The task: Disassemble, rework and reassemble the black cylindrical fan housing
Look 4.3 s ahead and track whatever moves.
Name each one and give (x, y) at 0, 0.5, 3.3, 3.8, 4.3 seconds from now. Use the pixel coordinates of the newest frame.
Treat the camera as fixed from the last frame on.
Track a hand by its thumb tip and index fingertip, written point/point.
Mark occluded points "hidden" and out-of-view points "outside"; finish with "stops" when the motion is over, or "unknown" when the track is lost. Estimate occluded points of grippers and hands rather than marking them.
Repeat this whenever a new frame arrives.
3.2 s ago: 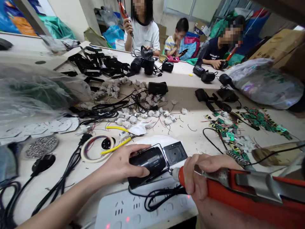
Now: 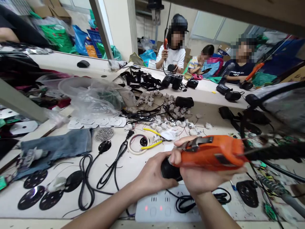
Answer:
orange electric screwdriver: (209, 159) (197, 158) hidden hidden (250, 192)
black cylindrical fan housing with cord: (171, 169) (170, 170) (182, 169) stops
left hand: (175, 181)/(174, 161) (177, 184)/(174, 166) (113, 160)/(111, 161) (121, 164)/(119, 165) (126, 162)/(124, 162)

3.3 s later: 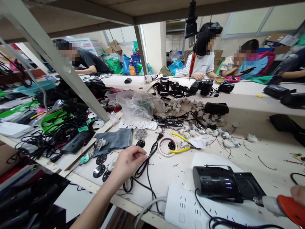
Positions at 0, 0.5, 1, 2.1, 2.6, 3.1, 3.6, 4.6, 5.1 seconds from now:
orange electric screwdriver: hidden hidden outside hidden (267, 134) hidden hidden hidden hidden
left hand: (147, 155)/(146, 156) (153, 161)/(151, 161) (157, 160)/(155, 160) unknown

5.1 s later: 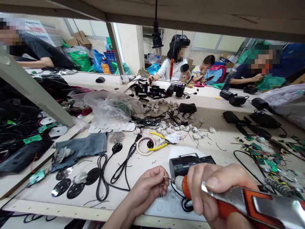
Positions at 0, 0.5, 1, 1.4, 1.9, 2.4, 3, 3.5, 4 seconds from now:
orange electric screwdriver: (245, 209) (238, 200) (228, 146) (209, 140) (199, 146) (231, 130) (259, 132) stops
black cylindrical fan housing with cord: (184, 165) (184, 165) (182, 170) (181, 170) (179, 169) (186, 169) (183, 165) (186, 183) (191, 185)
left hand: (167, 173)/(165, 181) (172, 170)/(168, 180) (176, 170)/(171, 154) (186, 179)/(179, 158) (184, 176)/(180, 159) (181, 182)/(180, 158) (188, 185)/(175, 157) (182, 213)/(183, 175) (197, 211)/(185, 178)
right hand: (232, 211)/(215, 195) (218, 199)/(208, 187) (189, 147)/(187, 142) (179, 144)/(180, 140) (173, 148)/(175, 147) (212, 127)/(217, 127) (218, 197)/(215, 182) (224, 199)/(223, 200) (225, 192)/(224, 192)

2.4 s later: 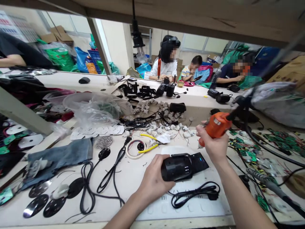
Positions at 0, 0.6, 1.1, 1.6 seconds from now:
orange electric screwdriver: (215, 127) (240, 128) stops
black cylindrical fan housing with cord: (176, 168) (181, 168) (189, 196) (197, 202)
left hand: (171, 182)/(170, 158) (178, 185)/(165, 158) (171, 214)/(172, 175) (185, 210)/(175, 178)
right hand: (198, 126)/(203, 125) (206, 192)/(204, 179) (212, 194)/(211, 195) (213, 187)/(211, 187)

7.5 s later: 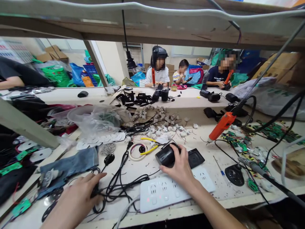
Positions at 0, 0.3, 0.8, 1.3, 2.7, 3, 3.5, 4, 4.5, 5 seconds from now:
orange electric screwdriver: (222, 126) (222, 126) (222, 126) (222, 126) (207, 145) (195, 145) (201, 134) (180, 129) (182, 128) (163, 130)
black cylindrical fan housing with cord: (167, 155) (165, 157) (166, 158) (168, 160) (172, 159) (171, 159) (171, 158) (172, 160) (172, 159) (163, 166)
left hand: (95, 190)/(103, 178) (149, 164)/(149, 149) (164, 168)/(163, 151) (166, 172)/(165, 153) (177, 166)/(173, 152) (174, 163)/(172, 152) (176, 165)/(170, 154) (177, 168)/(171, 152) (178, 166)/(173, 152) (163, 177)/(156, 154)
right hand: (163, 166)/(170, 145) (172, 157)/(171, 146) (179, 151)/(174, 153) (224, 137)/(242, 133) (226, 159)/(193, 139) (210, 161)/(182, 145) (216, 144)/(187, 136) (191, 134)/(173, 133) (196, 131)/(175, 129) (178, 132)/(157, 132)

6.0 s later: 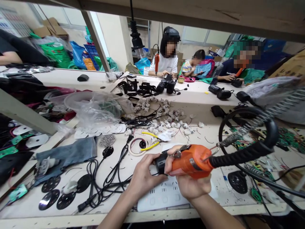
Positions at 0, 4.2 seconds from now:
orange electric screwdriver: (189, 162) outside
black cylindrical fan housing with cord: (161, 163) outside
right hand: (209, 176)/(174, 160) outside

